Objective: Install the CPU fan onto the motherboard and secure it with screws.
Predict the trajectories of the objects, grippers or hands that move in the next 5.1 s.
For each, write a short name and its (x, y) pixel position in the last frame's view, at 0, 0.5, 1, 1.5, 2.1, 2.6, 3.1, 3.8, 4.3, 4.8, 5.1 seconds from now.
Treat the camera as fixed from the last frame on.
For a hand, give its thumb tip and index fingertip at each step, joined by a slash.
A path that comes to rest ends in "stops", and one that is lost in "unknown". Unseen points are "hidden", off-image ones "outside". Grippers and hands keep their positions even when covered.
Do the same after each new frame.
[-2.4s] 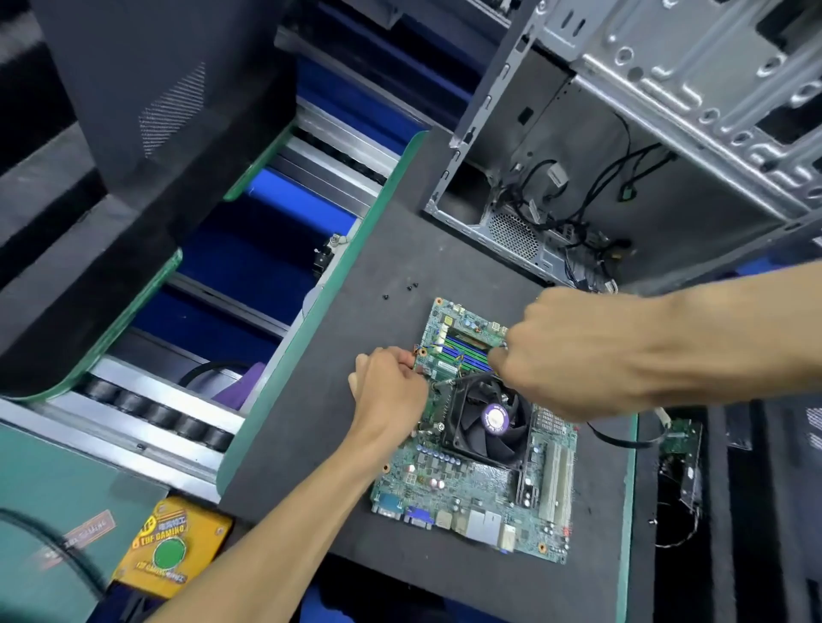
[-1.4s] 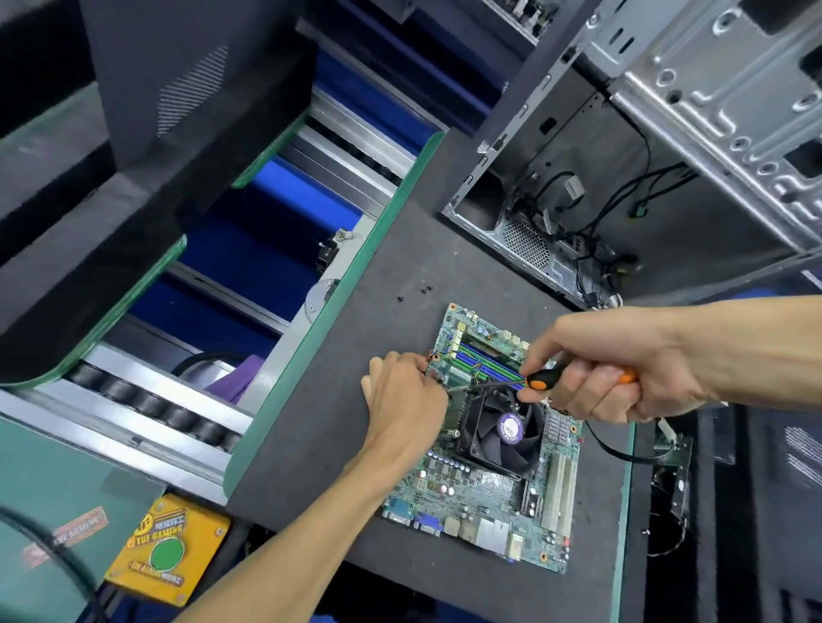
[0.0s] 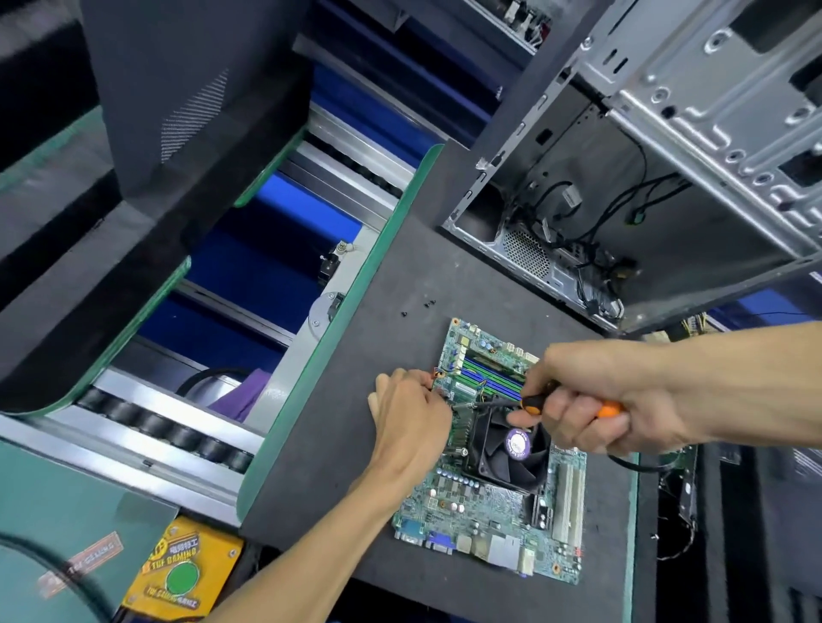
orange and black screwdriver: (539, 405) (546, 382) (543, 410) (560, 400) (552, 400) (535, 409) (544, 396) (563, 392) (575, 403) (580, 421) (574, 420)
left hand: (414, 388)/(435, 378) (417, 390)/(440, 381) (415, 389)/(440, 382) (418, 390)/(440, 381) (417, 390)/(441, 388) (419, 389)/(438, 381) (410, 386)/(427, 377) (612, 350)/(508, 351) (593, 398)/(587, 390) (610, 421)/(587, 409) (637, 339)/(596, 392)
right hand: (516, 397)/(506, 425) (546, 398)/(564, 403) (540, 403)/(552, 438) (549, 398)/(575, 410) (534, 391)/(540, 421) (545, 414)/(569, 414) (502, 409)/(526, 401) (506, 386)/(560, 435) (515, 395)/(561, 425) (521, 407)/(558, 434) (512, 405)/(554, 443)

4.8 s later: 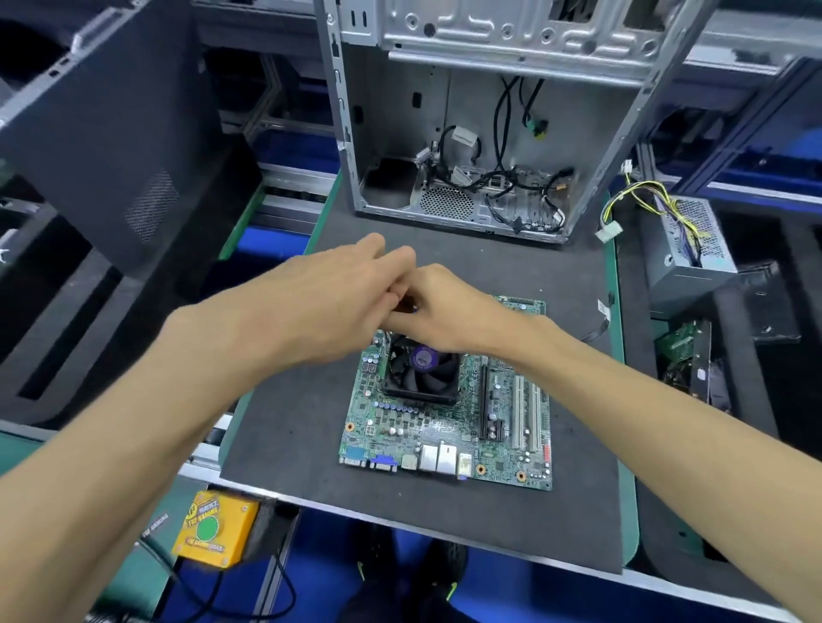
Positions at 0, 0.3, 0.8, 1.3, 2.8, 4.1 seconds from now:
orange and black screwdriver: (405, 303) (388, 301) (385, 308) (346, 259) hidden (387, 301)
left hand: (404, 289)/(392, 288) (376, 211)/(371, 267) (402, 209)/(368, 269) (360, 203)/(362, 273) (357, 341)/(354, 365) (343, 360)/(364, 355)
right hand: (371, 312)/(396, 321) (361, 312)/(387, 328) (396, 346)/(398, 313) (406, 338)/(402, 325) (391, 297)/(408, 284) (398, 303)/(394, 295)

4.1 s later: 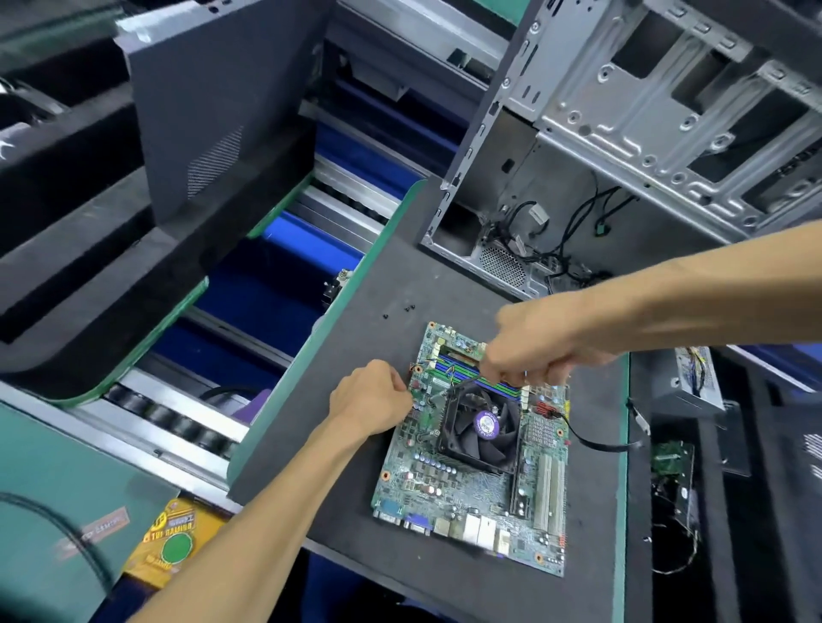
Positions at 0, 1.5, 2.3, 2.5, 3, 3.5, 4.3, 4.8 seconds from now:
orange and black screwdriver: (495, 369) (487, 359) (485, 371) (490, 374) (518, 347) (528, 450) (512, 427) (499, 426)
right hand: (498, 372)/(513, 369) (500, 351)/(513, 346) (503, 358)/(515, 354) (485, 369)/(523, 380) (499, 357)/(512, 354) (508, 449)/(502, 453) (497, 429)/(480, 420) (489, 425)/(485, 419)

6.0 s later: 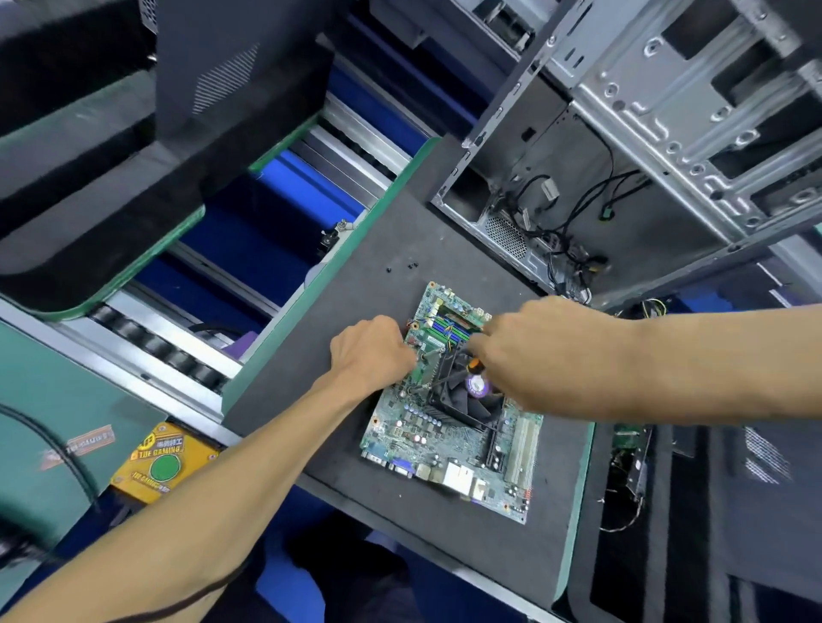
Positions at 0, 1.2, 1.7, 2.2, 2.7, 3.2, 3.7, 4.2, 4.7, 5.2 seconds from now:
orange and black screwdriver: (478, 365) (476, 376) (516, 408) (595, 423) (591, 429) (566, 388) (551, 378) (567, 379) (568, 387) (631, 428)
left hand: (391, 351)/(394, 355) (392, 344)/(399, 348) (397, 337)/(386, 350) (497, 445)/(512, 358) (493, 439)/(507, 367) stops
right hand: (496, 367)/(506, 366) (470, 377)/(514, 388) (495, 390)/(506, 417) (578, 420)/(570, 412) (577, 423)/(568, 413) (602, 393)/(578, 388) (562, 369)/(587, 384) (576, 382)/(596, 386) (554, 378)/(554, 401) (604, 429)/(600, 424)

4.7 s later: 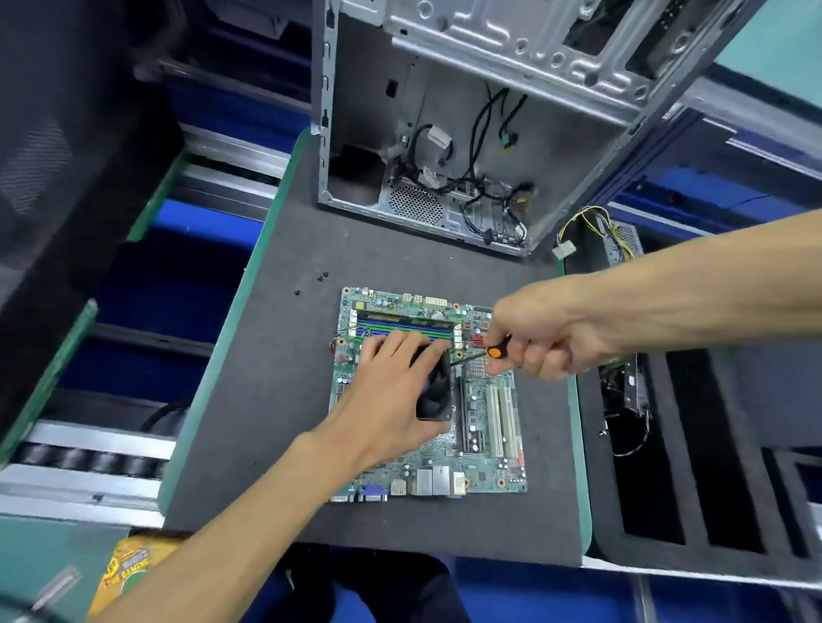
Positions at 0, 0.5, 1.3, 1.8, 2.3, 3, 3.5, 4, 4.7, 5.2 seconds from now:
orange and black screwdriver: (501, 349) (565, 377) (549, 425) (493, 396) (495, 399) (488, 398) (519, 400) (488, 398) (515, 405) (586, 405)
right hand: (486, 344)/(490, 371) (537, 388)/(534, 383) (531, 424)/(517, 408) (520, 367)/(520, 376) (510, 393)/(536, 393) (533, 398)/(529, 401) (498, 402)/(499, 431) (527, 390)/(515, 389) (491, 406)/(483, 436) (542, 381)/(553, 404)

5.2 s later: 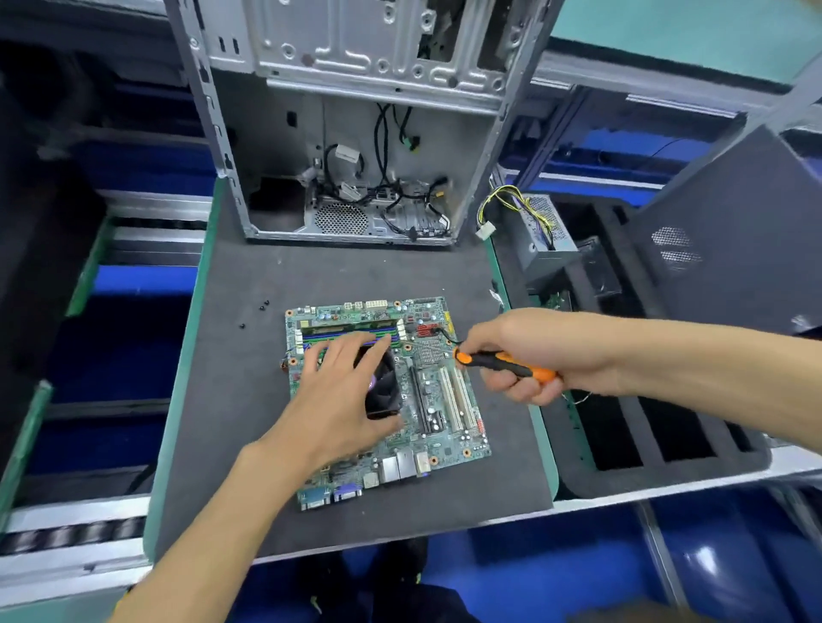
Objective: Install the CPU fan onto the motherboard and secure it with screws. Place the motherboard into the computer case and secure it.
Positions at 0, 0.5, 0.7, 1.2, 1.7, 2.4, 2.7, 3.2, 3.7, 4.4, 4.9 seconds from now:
orange and black screwdriver: (495, 362) (624, 427) (622, 431) (585, 464) hidden hidden hidden hidden hidden hidden hidden
left hand: (406, 416)/(389, 333) (556, 402)/(578, 404) (577, 407)/(596, 407) (554, 413)/(572, 420) (546, 380)/(569, 379) (242, 360)/(258, 336) (277, 372)/(275, 353) (280, 368)/(280, 360) (286, 375)/(285, 370) (288, 380)/(289, 377) (291, 376)/(288, 379)
right hand: (457, 351)/(468, 368) (619, 428)/(633, 420) (617, 440)/(617, 426) (597, 463)/(572, 456) (584, 399)/(574, 382) (309, 358)/(304, 327) (310, 367)/(301, 337) (319, 351)/(309, 330) stops

